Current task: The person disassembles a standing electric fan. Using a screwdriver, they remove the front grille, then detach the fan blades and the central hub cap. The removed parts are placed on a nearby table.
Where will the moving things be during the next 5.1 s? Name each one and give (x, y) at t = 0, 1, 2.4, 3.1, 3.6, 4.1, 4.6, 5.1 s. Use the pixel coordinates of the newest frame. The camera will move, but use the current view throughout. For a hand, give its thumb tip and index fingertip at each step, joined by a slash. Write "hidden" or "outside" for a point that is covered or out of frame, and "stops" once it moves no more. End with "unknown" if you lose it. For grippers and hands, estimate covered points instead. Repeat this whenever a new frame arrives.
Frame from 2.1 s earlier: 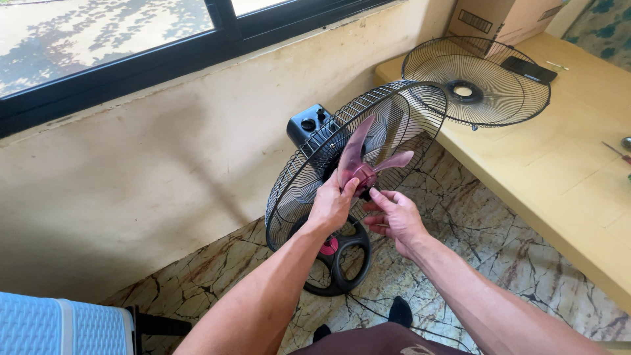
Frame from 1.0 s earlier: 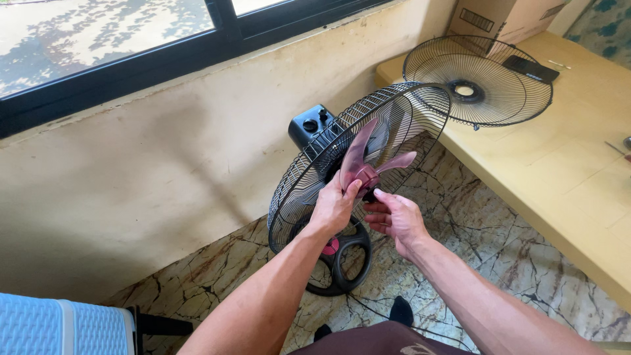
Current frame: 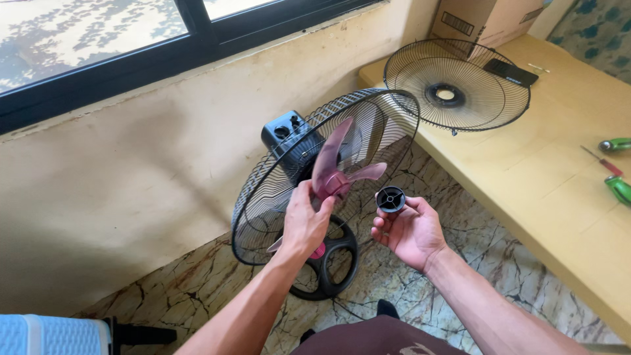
black round hub cap: (390, 199) (448, 166) (556, 169) (610, 188) (585, 178) (575, 181) (587, 176) (587, 176)
pink three-blade fan propeller: (334, 184) (329, 199) stops
left hand: (332, 198)/(317, 185) (418, 194)/(412, 184) (517, 131)/(480, 130) (538, 146)/(510, 137) (535, 160)/(518, 155) (511, 161)/(495, 157) (464, 159)/(451, 154) (415, 183)/(412, 181)
right hand: (406, 198)/(383, 204) (462, 162)/(439, 169) (555, 163)/(555, 169) (610, 183)/(608, 187) (587, 172)/(584, 178) (584, 182)/(582, 179) (587, 175)/(590, 175) (489, 167)/(486, 168)

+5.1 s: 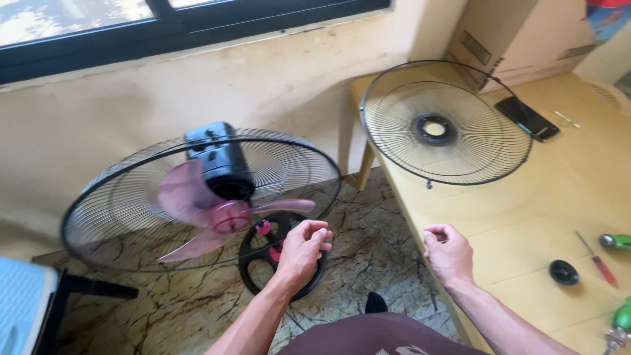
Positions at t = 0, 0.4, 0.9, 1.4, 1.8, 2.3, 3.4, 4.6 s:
pink three-blade fan propeller: (230, 217) (230, 217) (233, 209) (235, 206) (240, 208) (239, 211) (245, 240) (334, 251)
left hand: (323, 231)/(327, 227) (233, 253)/(231, 245) (215, 235)/(192, 215) (221, 230)/(207, 212) (218, 232)/(210, 215) (218, 233)/(208, 216) (225, 263)/(214, 244) (322, 263)/(322, 249)
right hand: (426, 231)/(427, 230) (317, 238)/(320, 232) (225, 240)/(218, 195) (228, 233)/(233, 193) (229, 228)/(234, 198) (229, 232)/(237, 202) (234, 261)/(246, 235) (405, 259)/(385, 265)

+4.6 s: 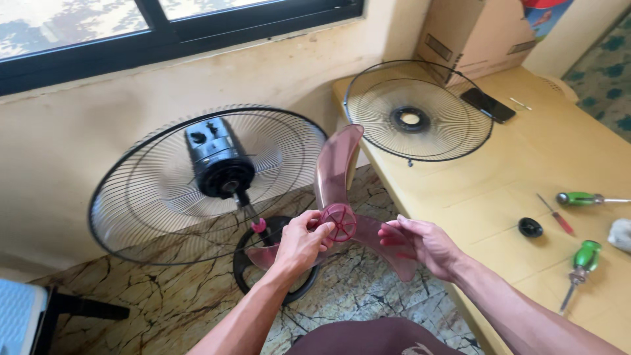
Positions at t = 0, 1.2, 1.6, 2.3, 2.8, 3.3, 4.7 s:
pink three-blade fan propeller: (338, 222) (498, 220) (513, 205) (517, 194) (507, 192) stops
left hand: (331, 224)/(329, 215) (466, 231)/(451, 220) (455, 233)/(439, 222) (442, 226)/(425, 212) (402, 227)/(390, 218) (311, 237)/(305, 230) (142, 219)/(129, 217)
right hand: (403, 217)/(386, 227) (533, 252)/(524, 247) (543, 236)/(536, 230) (533, 230)/(539, 224) (531, 211)/(533, 211) (438, 196)/(439, 202) (219, 183)/(231, 190)

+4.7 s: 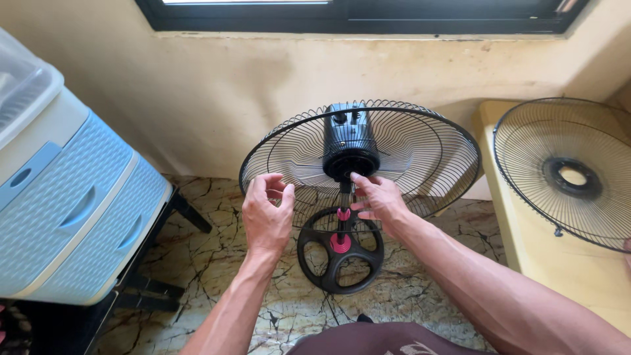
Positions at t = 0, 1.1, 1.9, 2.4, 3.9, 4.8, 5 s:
black standing fan with rear grille: (351, 158) (352, 154) (354, 156) (358, 157) (346, 155) (359, 177) (358, 173)
black grille locking nut: (352, 170) (354, 170) (352, 169) (356, 171) (342, 168) (343, 180) (345, 178)
left hand: (291, 185)/(280, 178) (276, 152)/(276, 114) (272, 146)/(278, 114) (264, 139)/(278, 113) (305, 90)/(340, 114) (330, 161)/(348, 156) (326, 164)/(345, 155)
right hand: (355, 175)/(357, 183) (346, 171)/(352, 177) (352, 171)/(350, 174) (354, 172)/(356, 176) (353, 191)/(331, 197) (368, 171)/(345, 173) (367, 173)/(351, 170)

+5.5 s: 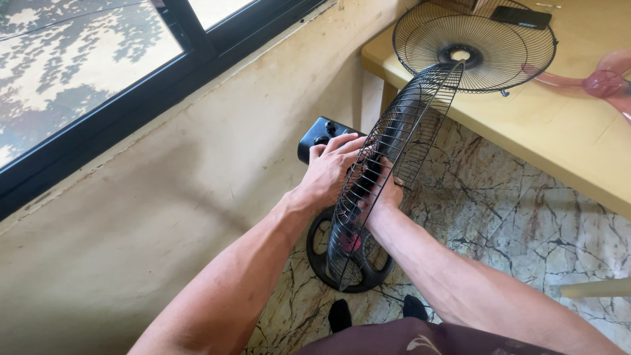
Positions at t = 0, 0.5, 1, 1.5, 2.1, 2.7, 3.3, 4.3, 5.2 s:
black standing fan with rear grille: (360, 165) (359, 165) (359, 162) (357, 163) (358, 158) (369, 154) (379, 153) stops
left hand: (363, 172)/(371, 152) (362, 170)/(372, 148) (357, 170)/(366, 151) (355, 158)/(364, 146) (388, 185)/(363, 120) (394, 180)/(369, 121) (390, 174)/(360, 129) (391, 176)/(362, 135) (390, 176)/(362, 136)
right hand: (384, 156)/(368, 162) (383, 160)/(373, 176) (382, 163)/(382, 171) (381, 165)/(375, 175) (381, 166)/(371, 165) (376, 169)/(382, 163) (381, 156)/(371, 170) (380, 158)/(373, 172) (381, 163)/(378, 167)

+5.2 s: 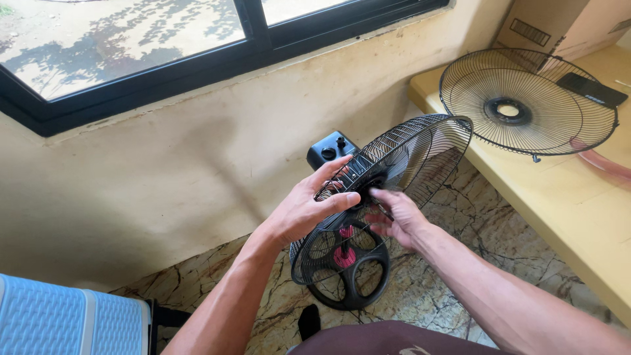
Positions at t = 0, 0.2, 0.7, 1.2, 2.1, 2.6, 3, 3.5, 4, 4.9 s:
black grille locking nut: (372, 190) (372, 191) (371, 191) (371, 190) (372, 191) (374, 192) (374, 192) (371, 194) (369, 194) (375, 203)
right hand: (378, 191)/(377, 194) (387, 188)/(378, 193) (404, 176)/(392, 182) (403, 177)/(395, 179) (397, 177)/(390, 181) (397, 184)/(391, 188) (399, 183)/(392, 185) (392, 189)/(386, 190) (374, 192)/(375, 195) (382, 190)/(375, 203)

